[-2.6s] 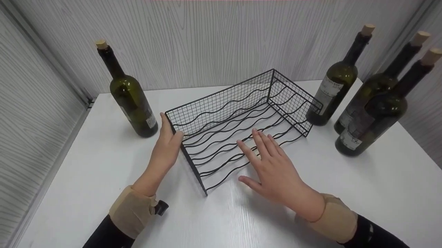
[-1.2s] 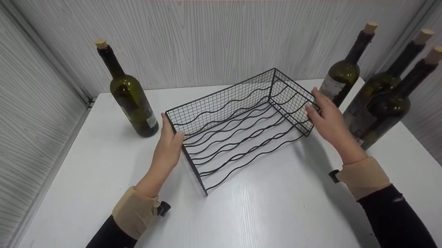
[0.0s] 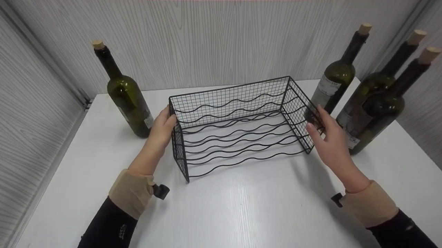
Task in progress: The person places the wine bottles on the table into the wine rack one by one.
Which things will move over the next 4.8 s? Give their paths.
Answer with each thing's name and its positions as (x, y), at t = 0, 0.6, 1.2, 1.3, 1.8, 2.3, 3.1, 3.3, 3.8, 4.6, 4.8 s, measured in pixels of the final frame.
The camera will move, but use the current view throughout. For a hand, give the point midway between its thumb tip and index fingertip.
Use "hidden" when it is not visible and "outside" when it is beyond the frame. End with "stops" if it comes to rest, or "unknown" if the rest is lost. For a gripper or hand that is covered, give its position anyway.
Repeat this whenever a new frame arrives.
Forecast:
left hand: (172, 105) (170, 107) (169, 108) (169, 109) (169, 108) (169, 108) (167, 114) unknown
right hand: (309, 111) (307, 113) (307, 115) (306, 114) (303, 95) (303, 95) (305, 97) (304, 96) (304, 96) (303, 96) (309, 94)

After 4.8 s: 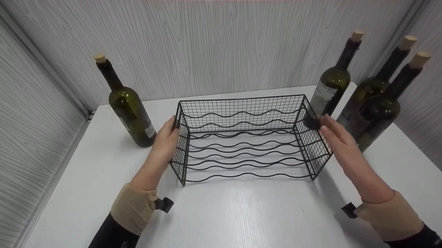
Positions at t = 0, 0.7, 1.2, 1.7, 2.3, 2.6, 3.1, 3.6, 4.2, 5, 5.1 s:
green wine bottle with cork: (372, 119) (372, 119) (372, 119) (372, 119) (373, 119) (373, 119) (373, 119) (374, 122) (375, 129) stops
right hand: (321, 116) (398, 100) (398, 103) (386, 108) (360, 113) (358, 115) (359, 117) (360, 120) (359, 123) stops

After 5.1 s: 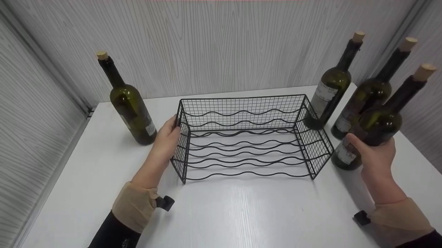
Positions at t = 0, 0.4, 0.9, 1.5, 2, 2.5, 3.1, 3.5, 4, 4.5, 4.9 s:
green wine bottle with cork: (374, 130) (375, 127) (385, 117) (387, 111) (381, 114) (368, 124) (352, 138) (344, 146) (332, 152) (330, 154) (329, 154)
right hand: (357, 125) (359, 122) (367, 112) (364, 107) (364, 107) (353, 113) (355, 116) (350, 122) (339, 128) stops

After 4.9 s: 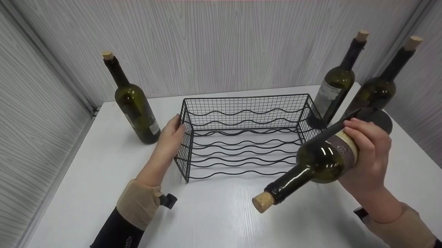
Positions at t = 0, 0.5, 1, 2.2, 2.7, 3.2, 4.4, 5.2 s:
green wine bottle with cork: (331, 153) (329, 155) (324, 159) (313, 167) (309, 171) (306, 172) (304, 171) (291, 157)
left hand: (178, 115) (196, 101) (262, 146) (285, 207) (285, 216) (280, 211) (278, 208) (271, 195)
right hand: (339, 129) (336, 130) (330, 133) (314, 143) (311, 149) (308, 148) (305, 149) (313, 137)

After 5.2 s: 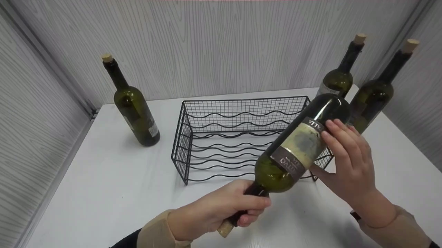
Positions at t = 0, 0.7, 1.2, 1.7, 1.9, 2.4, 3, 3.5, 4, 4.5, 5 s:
green wine bottle with cork: (290, 159) (273, 144) (260, 140) (242, 133) (234, 131) (227, 131) (212, 132) (208, 134) (203, 136) (198, 137) (195, 138)
left hand: (270, 197) (252, 187) (241, 182) (233, 174) (229, 168) (224, 166) (216, 161) (213, 161) (209, 161) (206, 158) (200, 162)
right hand: (312, 139) (315, 136) (316, 129) (315, 128) (314, 128) (311, 129) (310, 130) unknown

